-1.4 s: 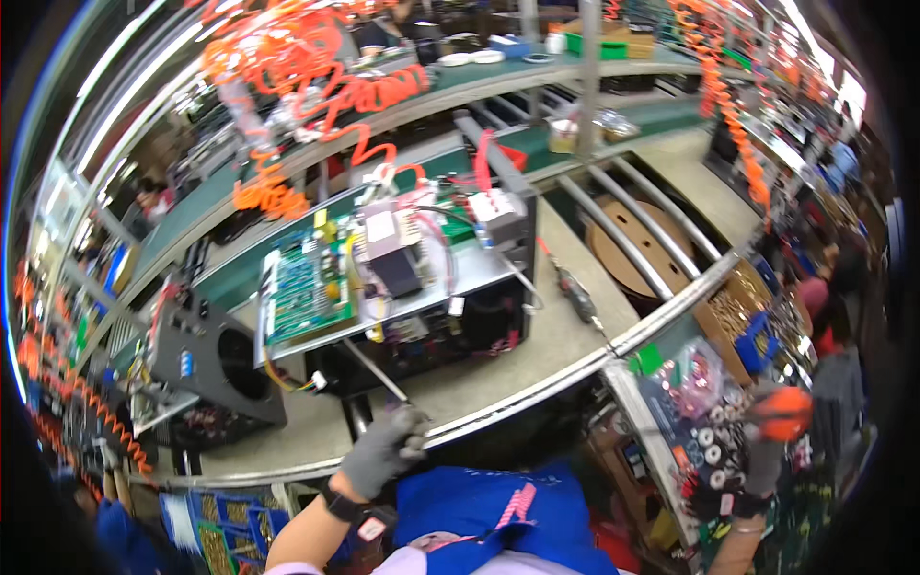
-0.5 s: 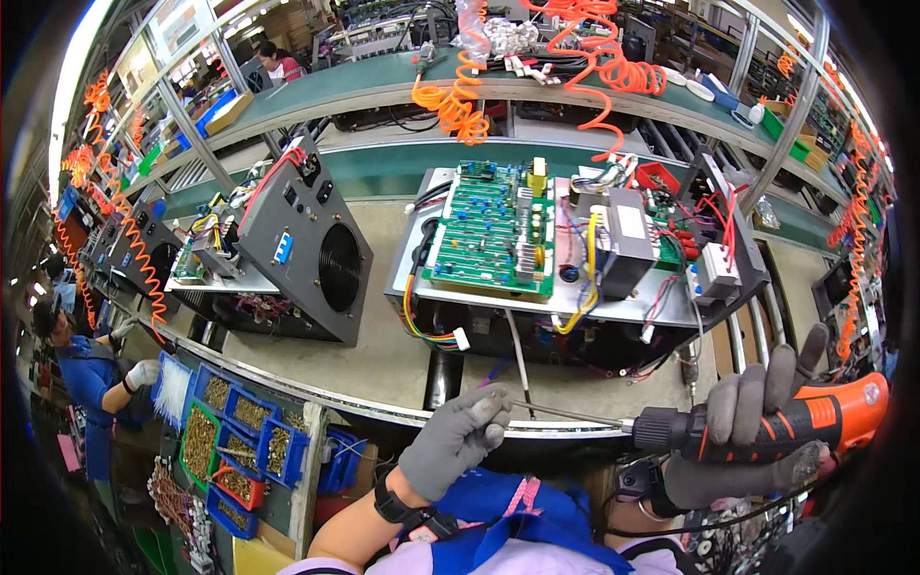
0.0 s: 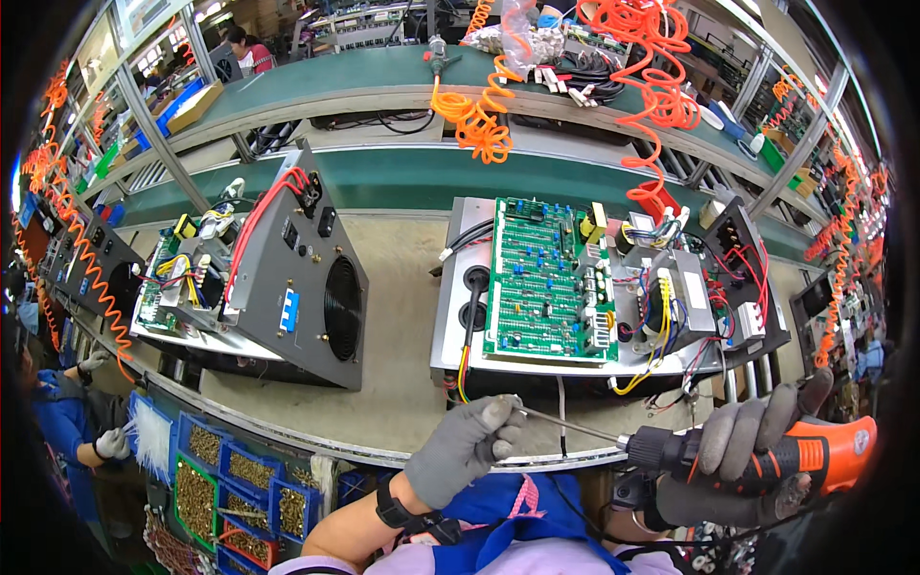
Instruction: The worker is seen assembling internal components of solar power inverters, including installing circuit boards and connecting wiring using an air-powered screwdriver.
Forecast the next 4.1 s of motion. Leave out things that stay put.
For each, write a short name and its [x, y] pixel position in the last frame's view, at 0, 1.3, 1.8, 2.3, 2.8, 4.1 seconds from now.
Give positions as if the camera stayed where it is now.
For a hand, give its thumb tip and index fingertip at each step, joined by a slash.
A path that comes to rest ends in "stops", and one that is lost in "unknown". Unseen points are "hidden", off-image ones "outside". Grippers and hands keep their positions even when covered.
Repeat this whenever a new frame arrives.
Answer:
orange and black electric screwdriver: [762, 451] [811, 382] [811, 339] [814, 314] [808, 302] [801, 308]
left hand: [500, 398]/[521, 409] [574, 367]/[579, 376] [581, 362]/[585, 382] [579, 361]/[587, 379] [580, 362]/[587, 380] [527, 405]/[538, 392]
right hand: [794, 485]/[818, 358] [838, 402]/[841, 312] [836, 347]/[826, 260] [830, 318]/[812, 227] [826, 309]/[805, 206] [850, 316]/[810, 203]

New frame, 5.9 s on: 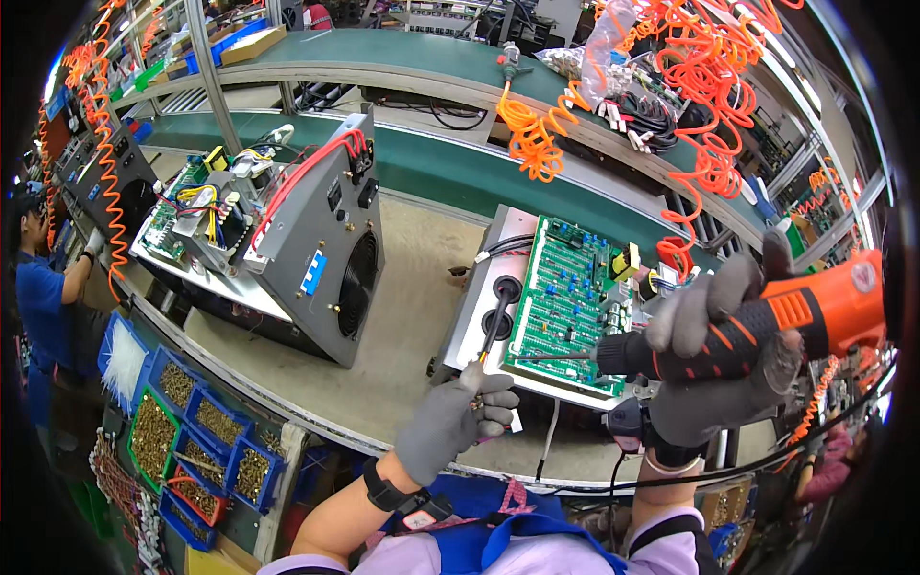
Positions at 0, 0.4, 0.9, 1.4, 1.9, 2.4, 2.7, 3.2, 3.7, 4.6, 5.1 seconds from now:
orange and black electric screwdriver: [747, 328] [715, 273] [658, 189] [770, 329] [761, 412] [781, 371] [734, 213] [701, 185] [653, 122] [783, 311] [763, 241]
left hand: [481, 368]/[507, 381] [469, 404]/[487, 388] [451, 424]/[467, 410] [475, 416]/[490, 418] [479, 398]/[495, 409] [486, 347]/[505, 373] [438, 349]/[459, 337] [397, 347]/[418, 358] [411, 359]/[423, 358] [478, 337]/[493, 349] [479, 275]/[495, 291]
right hand: [806, 341]/[749, 257] [756, 262]/[694, 164] [681, 199]/[622, 128] [827, 361]/[781, 206] [803, 434]/[789, 324] [821, 399]/[809, 265] [761, 201]/[737, 140] [710, 162]/[689, 127] [630, 114]/[609, 104] [836, 327]/[799, 188] [833, 258]/[781, 145]

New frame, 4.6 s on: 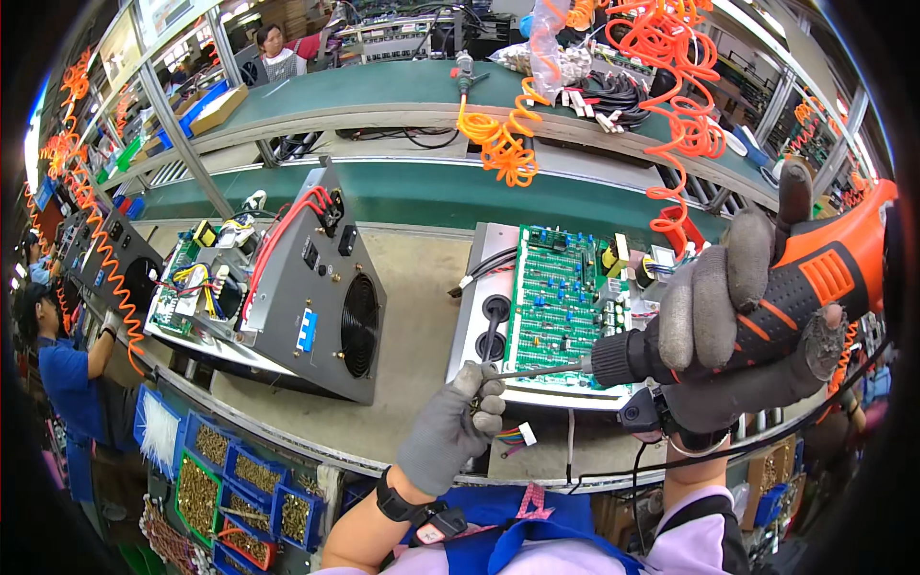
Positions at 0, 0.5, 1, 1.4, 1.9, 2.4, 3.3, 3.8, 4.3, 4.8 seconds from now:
orange and black electric screwdriver: [769, 305] [732, 228] [620, 95] [608, 90] [581, 65] [541, 69] [854, 321] [734, 115] [705, 112] [660, 91]
left hand: [468, 365]/[487, 372] [458, 305]/[478, 317] [426, 314]/[449, 302] [420, 309]/[441, 309] [413, 313]/[429, 311] [417, 359]/[432, 363] [553, 344]/[569, 356] [509, 329]/[529, 347] [489, 338]/[511, 353] [489, 349]/[507, 363]
right hand: [835, 316]/[771, 147] [823, 234]/[737, 101] [596, 77]/[612, 60] [585, 82]/[599, 58] [560, 52]/[557, 66] [520, 55]/[520, 60] unknown

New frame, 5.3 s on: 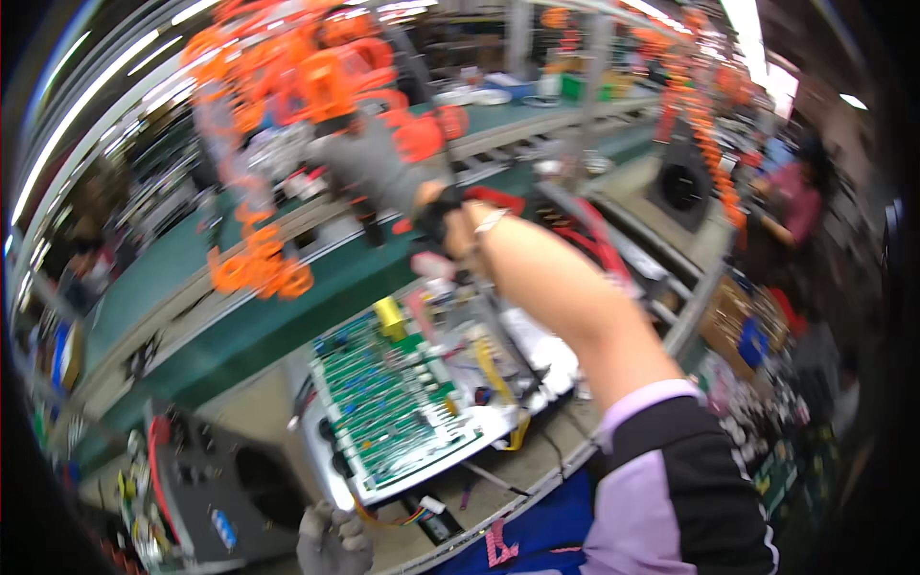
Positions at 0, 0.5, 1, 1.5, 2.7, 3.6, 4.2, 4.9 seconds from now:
orange and black electric screwdriver: [342, 129] [849, 282] [705, 419] hidden hidden [741, 392] stops
inverter chassis with large green circuit board: [460, 367] [460, 367] [460, 367] [460, 367] [454, 364] [454, 370] [432, 380] [314, 408]
inverter chassis with grey fan panel: [201, 496] [201, 496] [201, 496] [201, 496] [196, 506] [185, 508] [188, 529] [188, 529]
left hand: [308, 519]/[324, 513] [360, 501]/[366, 503] [496, 512]/[501, 502] outside [169, 527]/[141, 520] [146, 530]/[121, 520] [352, 522]/[311, 510] [354, 530]/[327, 514]

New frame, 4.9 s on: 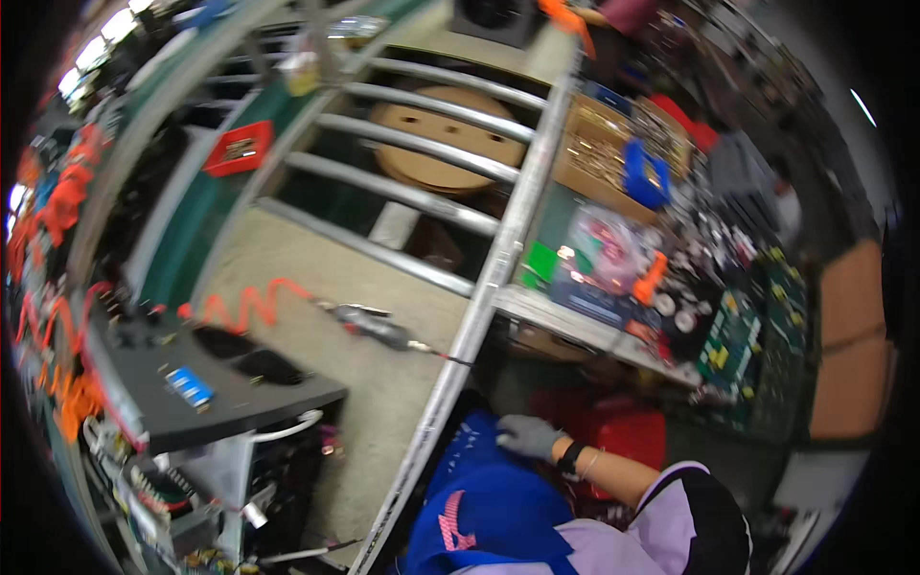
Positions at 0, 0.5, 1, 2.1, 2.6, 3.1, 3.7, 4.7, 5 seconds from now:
inverter chassis with large green circuit board: [216, 460] [194, 428] [180, 435] [206, 406] [199, 442] [191, 451] [196, 468] [208, 538] [208, 538]
red plastic stool: [611, 438] [588, 440] [584, 445] hidden hidden hidden hidden hidden hidden
white circuit-breaker cable: [287, 428] [287, 428] [287, 428] [287, 428] [287, 428] [287, 428] [287, 428] [287, 428] [247, 484]
left hand: [295, 564]/[271, 559] outside/[263, 574] outside/[251, 571] [254, 558]/[248, 553] [241, 558]/[243, 555] [245, 560]/[247, 557] [255, 561]/[250, 561] [318, 428]/[312, 421] [295, 492]/[276, 470]
right hand: [504, 443]/[507, 429] [622, 420]/[643, 405] [632, 441]/[651, 429] [350, 404]/[334, 371] [283, 336]/[274, 328] [299, 343]/[288, 334] [336, 327]/[319, 330] [341, 442]/[325, 411] [289, 492]/[279, 482]

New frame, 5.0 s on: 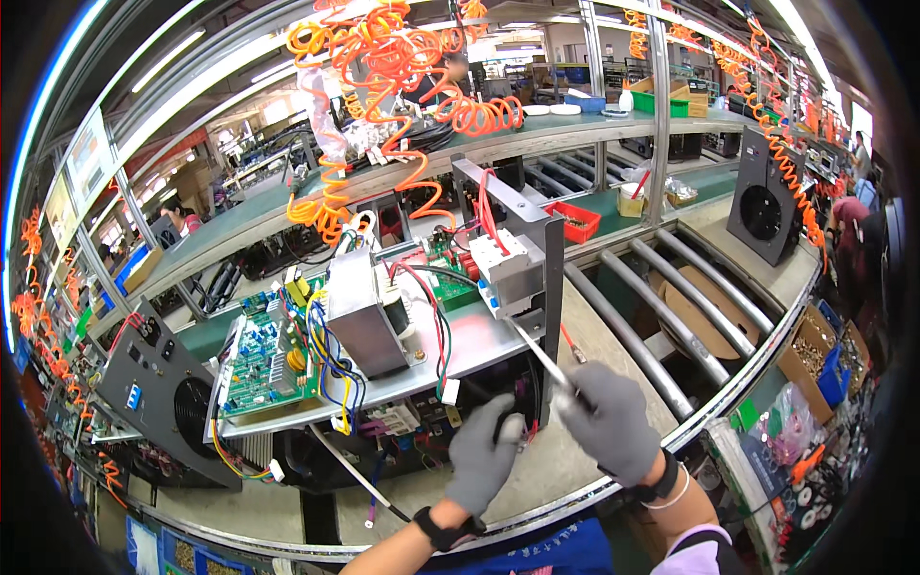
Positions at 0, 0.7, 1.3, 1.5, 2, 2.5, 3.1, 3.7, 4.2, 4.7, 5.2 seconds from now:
white circuit-breaker cable: [538, 352] [495, 311] [474, 351] stops
left hand: [519, 418]/[508, 397] [445, 255]/[451, 263] [385, 230]/[378, 218] [413, 246]/[406, 243] [447, 367]/[445, 346] [373, 473]/[380, 481] [377, 467]/[385, 475] [363, 475]/[372, 481] [369, 468]/[375, 466] [380, 474]/[389, 474] [376, 483]/[387, 486]
right hand: [560, 388]/[564, 373] [568, 476]/[570, 447] [599, 484]/[600, 458] [599, 485]/[598, 459] [579, 490]/[576, 465] [398, 534]/[397, 520] [417, 533]/[406, 516] [368, 542]/[363, 532] [402, 450]/[391, 458] [738, 471]/[746, 459] unknown

